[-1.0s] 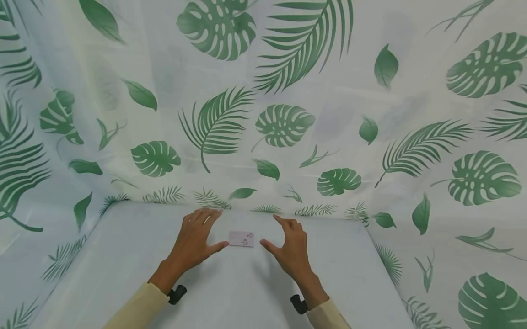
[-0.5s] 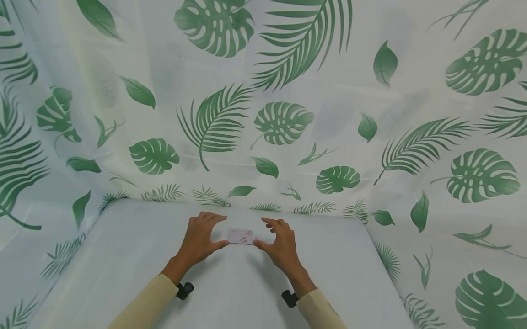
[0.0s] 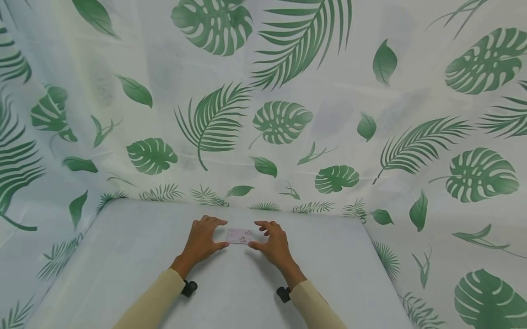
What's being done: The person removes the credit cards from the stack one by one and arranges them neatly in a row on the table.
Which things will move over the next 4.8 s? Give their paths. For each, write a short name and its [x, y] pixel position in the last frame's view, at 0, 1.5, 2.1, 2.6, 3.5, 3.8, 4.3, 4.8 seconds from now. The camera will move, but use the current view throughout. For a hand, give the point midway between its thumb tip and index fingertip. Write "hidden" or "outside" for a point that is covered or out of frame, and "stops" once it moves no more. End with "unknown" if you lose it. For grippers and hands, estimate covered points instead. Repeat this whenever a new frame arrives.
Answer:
pale pink floral card: [239, 236] [239, 235] [238, 232] [231, 233] [219, 235] [211, 237] [200, 240] [190, 243]
left hand: [238, 232] [239, 233] [238, 230] [233, 231] [220, 233] [212, 235] [201, 238] [190, 242]
right hand: [261, 232] [257, 235] [255, 232] [250, 233] [237, 235] [230, 237] [220, 240] [210, 243]

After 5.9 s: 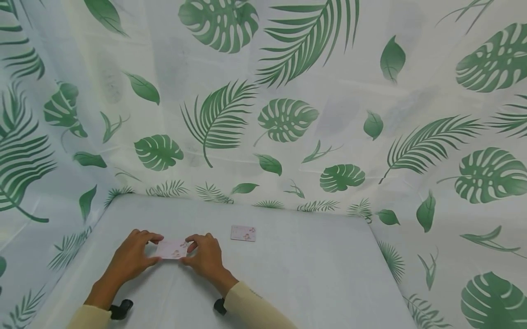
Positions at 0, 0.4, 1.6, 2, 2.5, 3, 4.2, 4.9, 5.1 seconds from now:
pale pink floral card: [172, 249] [165, 253] [150, 262] [149, 264] [148, 264] [148, 264] hidden hidden [149, 264]
left hand: [172, 249] [166, 252] [149, 260] [149, 262] [149, 262] [149, 260] [186, 237] [206, 231] [211, 230]
right hand: [193, 250] [187, 253] [172, 260] [171, 263] [172, 270] [171, 266] [215, 241] [237, 236] [243, 235]

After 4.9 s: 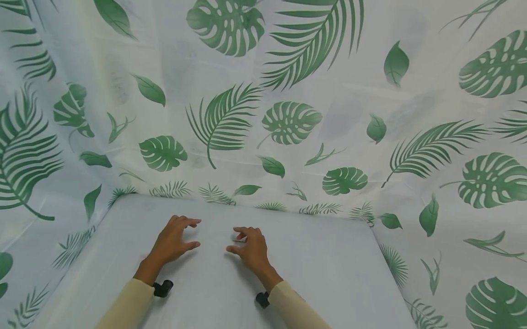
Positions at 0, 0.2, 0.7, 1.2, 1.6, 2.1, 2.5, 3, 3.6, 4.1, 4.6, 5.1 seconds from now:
pale pink floral card: [245, 235] [245, 235] [245, 235] [245, 235] [244, 234] [245, 234] [245, 232] [243, 231] [238, 232] [233, 235] [228, 238] [221, 241]
left hand: [209, 232] [214, 231] [226, 231] [236, 231] [241, 232] [245, 233] [245, 232] [244, 230] [238, 231] [234, 233] [228, 236] [221, 240]
right hand: [239, 238] [245, 237] [255, 235] [261, 234] [263, 234] [263, 235] [262, 233] [261, 231] [256, 233] [251, 236] [246, 239] [239, 242]

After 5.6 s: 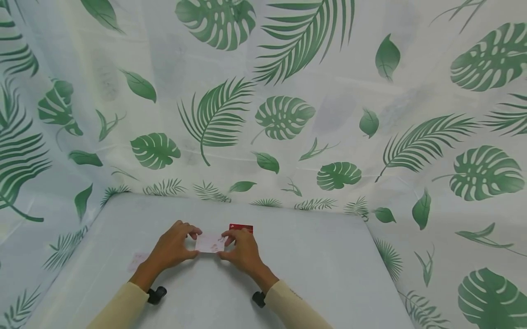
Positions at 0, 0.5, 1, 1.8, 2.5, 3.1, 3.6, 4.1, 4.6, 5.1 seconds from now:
pale pink floral card: [210, 243] [205, 248] [201, 254] [193, 261] stops
left hand: [210, 242] [205, 247] [200, 254] [194, 260] [191, 264] [191, 265] [194, 259] [206, 249] [218, 241] [228, 235]
right hand: [228, 243] [224, 248] [220, 254] [214, 260] [212, 264] [212, 264] [215, 260] [228, 250] [239, 245] [249, 239]

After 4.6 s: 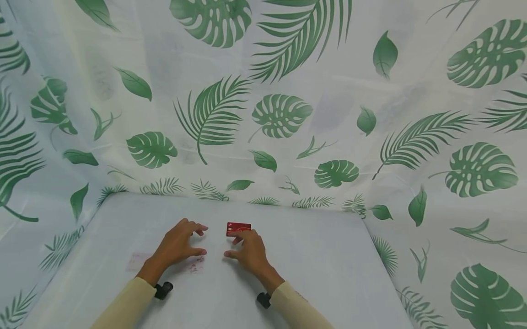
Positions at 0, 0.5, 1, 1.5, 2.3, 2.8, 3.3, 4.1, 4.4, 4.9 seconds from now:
left hand: [216, 240] [225, 234] [231, 231] [236, 229] stops
right hand: [236, 243] [247, 237] [252, 231] [256, 230] stops

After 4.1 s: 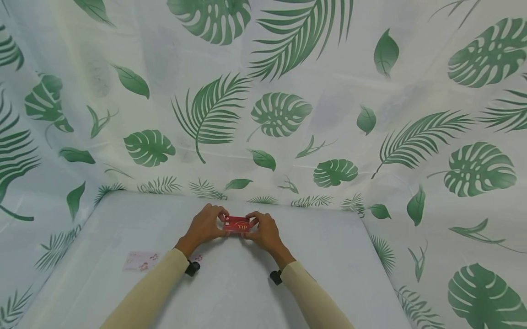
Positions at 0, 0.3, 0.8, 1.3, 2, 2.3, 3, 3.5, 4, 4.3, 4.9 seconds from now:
red VIP card: [236, 224] [236, 225] [236, 225] [234, 228] [232, 233] [232, 236] [231, 243] [230, 251] [228, 255] [227, 257] [225, 261]
left hand: [237, 224] [237, 224] [236, 225] [235, 228] [232, 232] [232, 235] [231, 242] [230, 249] [228, 254] [228, 256] [227, 259]
right hand: [253, 225] [253, 225] [252, 226] [251, 228] [249, 233] [250, 236] [249, 243] [248, 250] [246, 255] [245, 257] [243, 260]

